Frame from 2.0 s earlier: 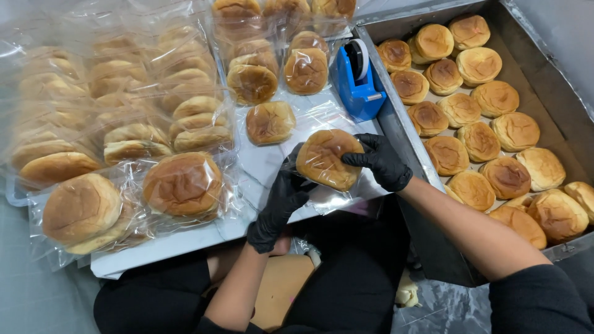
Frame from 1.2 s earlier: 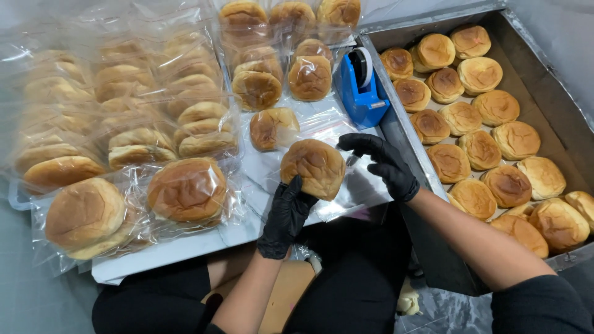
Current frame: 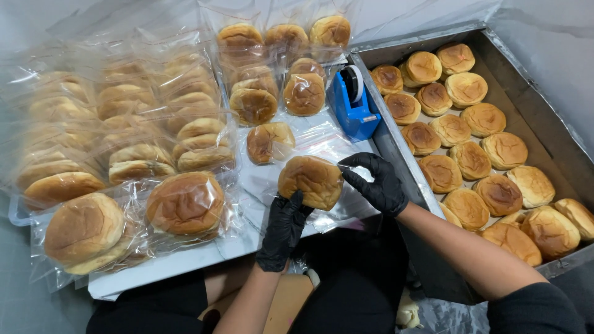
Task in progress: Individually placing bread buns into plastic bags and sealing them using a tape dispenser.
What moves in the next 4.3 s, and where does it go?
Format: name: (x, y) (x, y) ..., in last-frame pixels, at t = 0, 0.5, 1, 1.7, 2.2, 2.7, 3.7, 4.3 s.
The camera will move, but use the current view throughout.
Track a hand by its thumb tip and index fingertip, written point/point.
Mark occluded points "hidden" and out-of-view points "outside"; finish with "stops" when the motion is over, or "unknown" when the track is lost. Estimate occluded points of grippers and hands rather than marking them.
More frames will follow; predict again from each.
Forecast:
bagged golden-brown bun: (310, 182) (319, 188) (320, 185) (325, 154) (274, 136) (265, 133) (268, 139) (270, 140)
stack of empty clear plastic bags: (343, 188) (343, 188) (343, 188) (343, 188) (343, 188) (343, 188) (343, 188) (331, 191)
left hand: (302, 188)/(299, 174) (312, 195)/(308, 180) (323, 205)/(315, 182) (303, 202)/(295, 172) (257, 256)/(263, 230) (286, 164)/(284, 138) (284, 164)/(289, 148) (284, 164)/(291, 150)
right hand: (340, 172)/(341, 161) (336, 186)/(339, 173) (329, 175)/(332, 168) (326, 153)/(331, 156) (285, 131)/(289, 126) (274, 130)/(286, 124) (329, 164)/(331, 158) (320, 178)/(313, 159)

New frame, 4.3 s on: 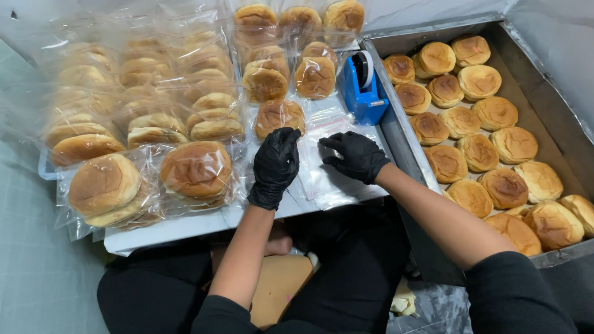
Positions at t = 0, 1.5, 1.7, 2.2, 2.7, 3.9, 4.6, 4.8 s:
bagged flat golden bun: (265, 84) (265, 84) (265, 84) (265, 84) (265, 84) (278, 76) (329, 170) (328, 178)
stack of empty clear plastic bags: (336, 165) (346, 137) (345, 136) (337, 131) (330, 137) (329, 125) stops
left hand: (293, 143)/(301, 129) (347, 214)/(349, 180) (339, 205)/(348, 188) (340, 202)/(347, 183) (336, 193)/(334, 172) (318, 185)/(317, 165) (316, 186)/(304, 153) (320, 183)/(312, 160)
right hand: (327, 160)/(321, 141) (350, 150)/(342, 127) (350, 137)/(348, 119) (342, 147)/(335, 127) (319, 152)/(313, 138) (288, 42)/(296, 42) (331, 122)/(338, 130) (336, 133)/(339, 138)

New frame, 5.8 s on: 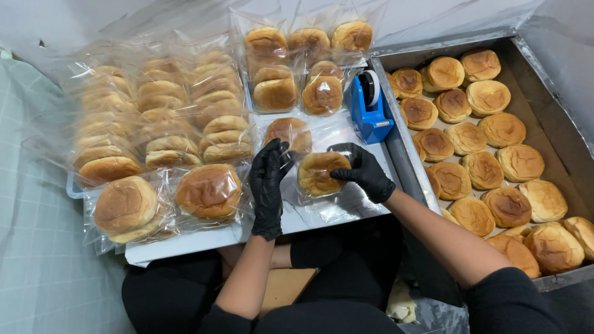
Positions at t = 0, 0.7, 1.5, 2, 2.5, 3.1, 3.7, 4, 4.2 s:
bagged flat golden bun: (324, 173) (329, 161) (320, 178) (307, 176) (313, 183) (320, 181) (322, 179) (324, 181) (325, 186)
left hand: (275, 152)/(276, 142) (298, 182)/(298, 185) (310, 186)/(305, 166) (305, 185)/(301, 174) (312, 193)/(304, 178) (312, 193)/(305, 178) (293, 182)/(292, 181) (293, 184)/(292, 181) (308, 196)/(301, 170)
right hand: (329, 175)/(332, 146) (333, 158)/(339, 134) (323, 179)/(325, 144) (336, 165)/(332, 161) (333, 160)/(329, 153) (336, 151)/(327, 154) (331, 151)/(332, 164) (345, 147)/(332, 150) (343, 149)/(329, 153)

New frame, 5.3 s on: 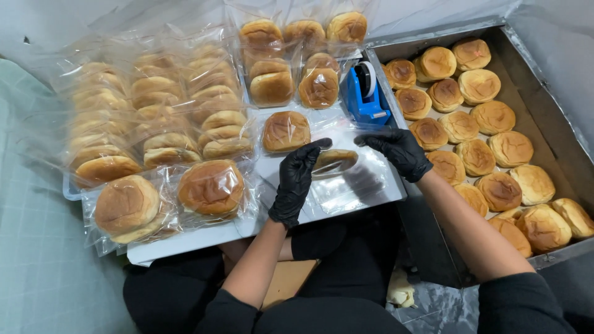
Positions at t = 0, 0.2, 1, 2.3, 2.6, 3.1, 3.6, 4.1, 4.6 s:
bagged flat golden bun: (334, 161) (340, 150) (330, 174) (330, 173) (331, 174) (338, 170) (347, 171) (348, 167) (342, 180)
left hand: (318, 147)/(322, 142) (325, 149)/(328, 142) (312, 194)/(310, 186) (307, 180)/(304, 184) (310, 183)/(298, 162) (344, 189)/(355, 176) (348, 191)/(355, 168) (335, 178)/(340, 159) (331, 186)/(336, 171)
right hand: (364, 136)/(361, 134) (385, 152)/(371, 139) (362, 193)/(359, 188) (364, 168)/(365, 171) (365, 170)/(365, 179) (371, 165)/(374, 171) (376, 162)/(372, 150) (381, 164)/(386, 130) (374, 172)/(379, 138)

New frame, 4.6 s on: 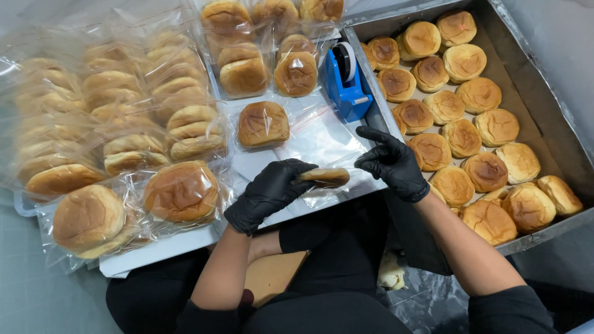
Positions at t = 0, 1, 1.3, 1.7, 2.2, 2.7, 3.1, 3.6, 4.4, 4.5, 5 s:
bagged flat golden bun: (324, 177) (320, 174) (323, 177) (340, 149) (351, 147) (348, 150) (349, 148) (338, 155) (317, 176) (314, 176) (268, 122)
left hand: (312, 185)/(317, 168) (311, 180)/(312, 163) (311, 178)/(306, 162) (326, 148)/(319, 142) (290, 150)/(292, 140) (313, 155)/(314, 137) (297, 154)/(301, 134) (305, 158)/(313, 160) (298, 173)/(303, 173) (287, 172)/(293, 169) (278, 212)/(275, 189)
right hand: (357, 167)/(360, 130) (345, 163)/(345, 152) (352, 160)/(349, 153) (357, 138)/(347, 128) (360, 142)/(351, 132) (353, 144)/(348, 132) (353, 144)/(349, 131) (340, 161)/(340, 142) (335, 179)/(335, 157) (331, 177)/(330, 158) (283, 126)/(288, 115)

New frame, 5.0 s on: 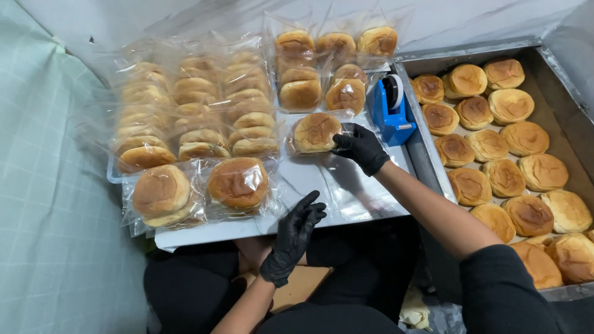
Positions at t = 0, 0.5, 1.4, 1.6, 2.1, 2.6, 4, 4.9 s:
bagged flat golden bun: (316, 133) (310, 130) (308, 114) stops
left hand: (315, 211)/(316, 191) (320, 153)/(329, 130) (316, 129)/(323, 108) (315, 128)/(323, 108) (333, 157)/(340, 136) (355, 182)/(347, 153) (329, 179)/(310, 158) (355, 215)/(344, 177)
right hand: (330, 137)/(335, 129) (331, 126)/(337, 126) (345, 133)/(345, 115) (343, 145)/(342, 124) (344, 150)/(343, 127) (348, 151)/(343, 127) (348, 157)/(341, 128) (347, 168)/(341, 139)

